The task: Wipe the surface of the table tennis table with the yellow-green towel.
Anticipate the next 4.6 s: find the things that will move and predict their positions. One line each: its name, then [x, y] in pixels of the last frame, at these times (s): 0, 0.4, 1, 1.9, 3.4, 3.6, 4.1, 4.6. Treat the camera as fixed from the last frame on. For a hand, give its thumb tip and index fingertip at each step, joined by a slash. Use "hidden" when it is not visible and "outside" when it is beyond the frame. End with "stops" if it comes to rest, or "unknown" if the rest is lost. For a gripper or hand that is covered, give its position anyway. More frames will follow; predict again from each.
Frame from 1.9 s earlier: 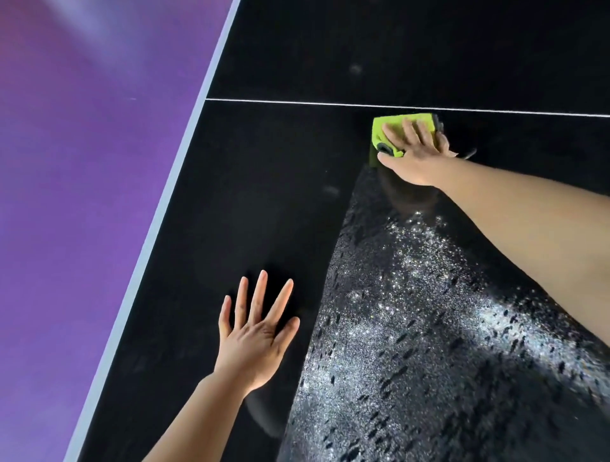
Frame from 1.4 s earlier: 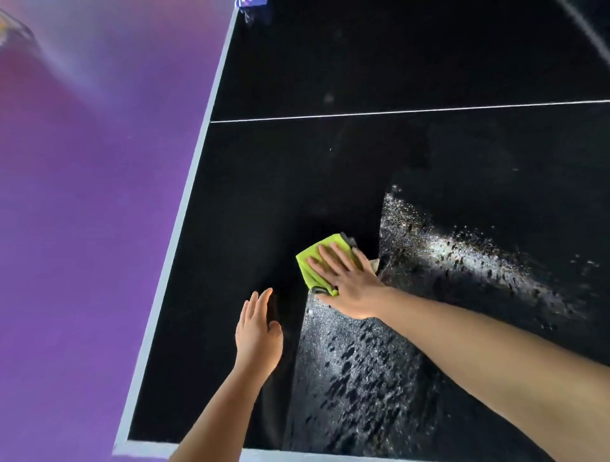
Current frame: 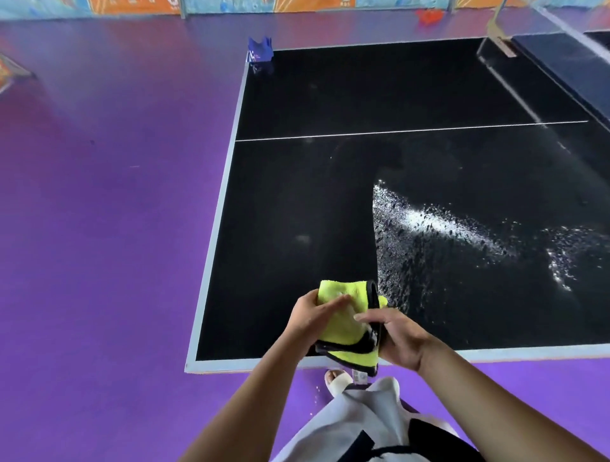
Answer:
yellow-green towel: [350, 322] [343, 253] [354, 137] [313, 297] [437, 178] [411, 139] [359, 135] [307, 171]
left hand: [350, 296]/[342, 301] [303, 251]/[303, 250] [296, 256]/[270, 239] [270, 271]/[266, 259] [337, 257]/[318, 249] [341, 258]/[303, 249] [350, 252]/[302, 246] [345, 260]/[304, 249]
right hand: [355, 321]/[337, 315] [356, 259]/[337, 254] [342, 142]/[349, 136] [309, 322]/[298, 292] [441, 162]/[432, 164] [414, 135]/[411, 136] [346, 143]/[346, 135] [309, 178]/[299, 177]

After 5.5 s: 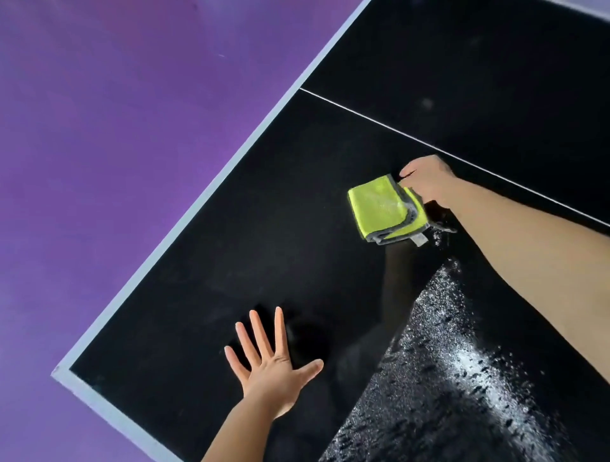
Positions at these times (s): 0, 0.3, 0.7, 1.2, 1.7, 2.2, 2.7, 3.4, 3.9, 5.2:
yellow-green towel: [386, 210] [381, 202] [404, 201] [398, 188] [390, 127] [318, 256] [427, 231] [398, 343] [496, 250] [435, 423]
left hand: [320, 358]/[275, 311] [321, 358]/[275, 311] [322, 359]/[275, 311] [323, 358]/[276, 309] [327, 365]/[279, 328] [320, 355]/[274, 308] [324, 357]/[277, 310] [326, 357]/[279, 310] [324, 357]/[278, 309] outside/[240, 425]
right hand: [400, 187]/[400, 178] [352, 225]/[378, 202] [419, 206]/[429, 195] [386, 193]/[403, 184] [397, 145]/[395, 131] [324, 260]/[305, 256] [447, 240]/[436, 236] [421, 345]/[396, 332] [509, 262]/[495, 250] [444, 438]/[440, 407]

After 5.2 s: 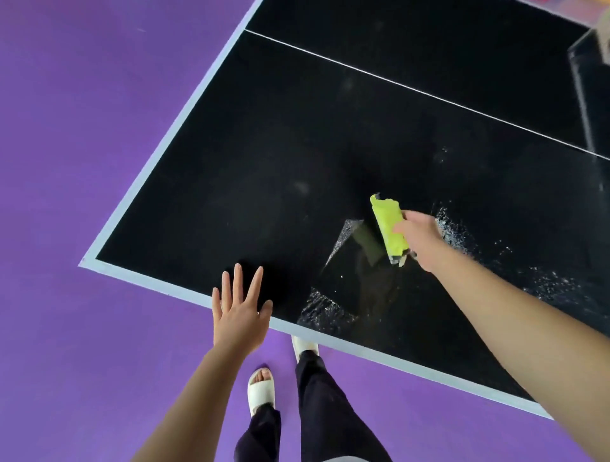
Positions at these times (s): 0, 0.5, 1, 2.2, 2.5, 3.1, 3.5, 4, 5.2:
yellow-green towel: [390, 228] [344, 246] [293, 336] [437, 374] [543, 378] outside outside [545, 366] [541, 208]
left hand: [267, 298]/[257, 265] [266, 297]/[258, 266] [245, 323]/[259, 289] [437, 370]/[421, 332] [538, 376]/[499, 348] outside outside [546, 353]/[543, 332] [423, 225]/[411, 207]
right hand: [396, 231]/[391, 219] [347, 251]/[348, 243] [295, 352]/[291, 338] [440, 377]/[441, 363] [576, 385]/[548, 349] outside outside [556, 377]/[544, 362] [540, 206]/[538, 207]

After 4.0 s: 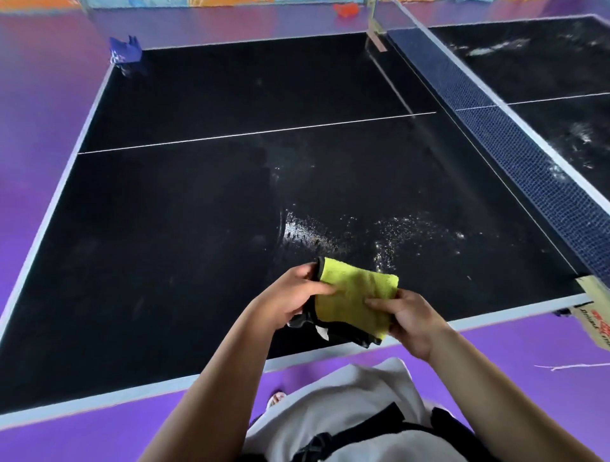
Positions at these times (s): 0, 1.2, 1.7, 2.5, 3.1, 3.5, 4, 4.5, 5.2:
yellow-green towel: [353, 301] [337, 181] [321, 138] [287, 198] [283, 319] [311, 237] [303, 210] [283, 212] [252, 382]
left hand: [340, 292]/[340, 276] [253, 238]/[243, 229] [254, 247]/[214, 243] [254, 244]/[217, 243] [233, 250]/[225, 243] [210, 332]/[195, 316] [223, 358]/[199, 325] [214, 362]/[200, 321] [190, 352]/[196, 328]
right hand: [364, 305]/[360, 297] [335, 180]/[336, 181] [317, 148]/[315, 141] [296, 203]/[283, 200] [295, 317]/[280, 314] [319, 227]/[312, 229] [298, 220]/[308, 205] [294, 215]/[289, 213] [247, 388]/[257, 386]

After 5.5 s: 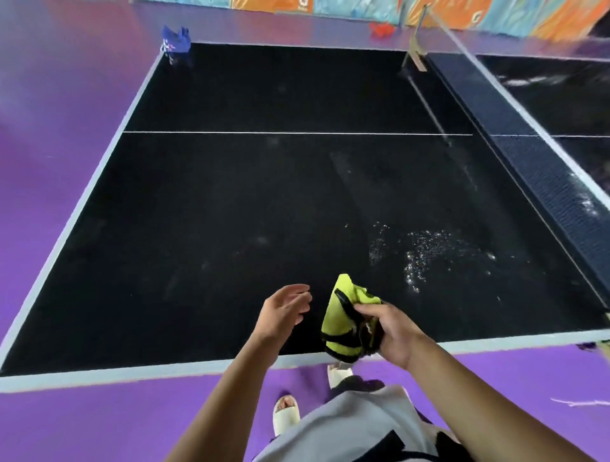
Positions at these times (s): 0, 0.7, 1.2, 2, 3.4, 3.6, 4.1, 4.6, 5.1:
yellow-green towel: [350, 318] [444, 280] [474, 273] [413, 198] [347, 194] [363, 240] [401, 199] [389, 142] [384, 208]
left hand: [308, 298]/[311, 290] [428, 269]/[419, 255] [430, 262]/[428, 253] [375, 171]/[368, 173] [320, 210]/[302, 199] stops
right hand: [353, 311]/[342, 305] [445, 273]/[431, 262] [499, 256]/[499, 262] [420, 187]/[413, 188] [353, 209]/[338, 197] [375, 254]/[355, 248] [409, 179]/[394, 191] [381, 151]/[381, 141] [394, 225]/[378, 208]

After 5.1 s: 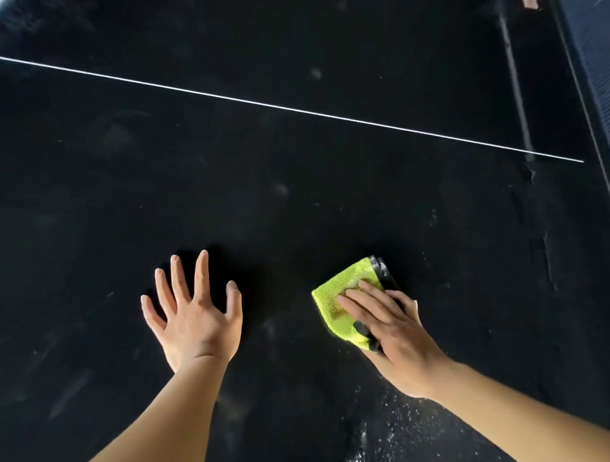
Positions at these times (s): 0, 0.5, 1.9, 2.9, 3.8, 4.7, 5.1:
yellow-green towel: [354, 301] [393, 160] outside outside outside [444, 151] [435, 278]
left hand: [228, 284]/[199, 254] [229, 283]/[200, 253] [230, 300]/[216, 262] outside/[178, 432] [352, 367]/[331, 320] [346, 332]/[318, 297] [346, 329]/[318, 295]
right hand: [361, 342]/[342, 299] [378, 171]/[394, 152] outside outside outside [425, 173]/[423, 144] [415, 308]/[415, 265]

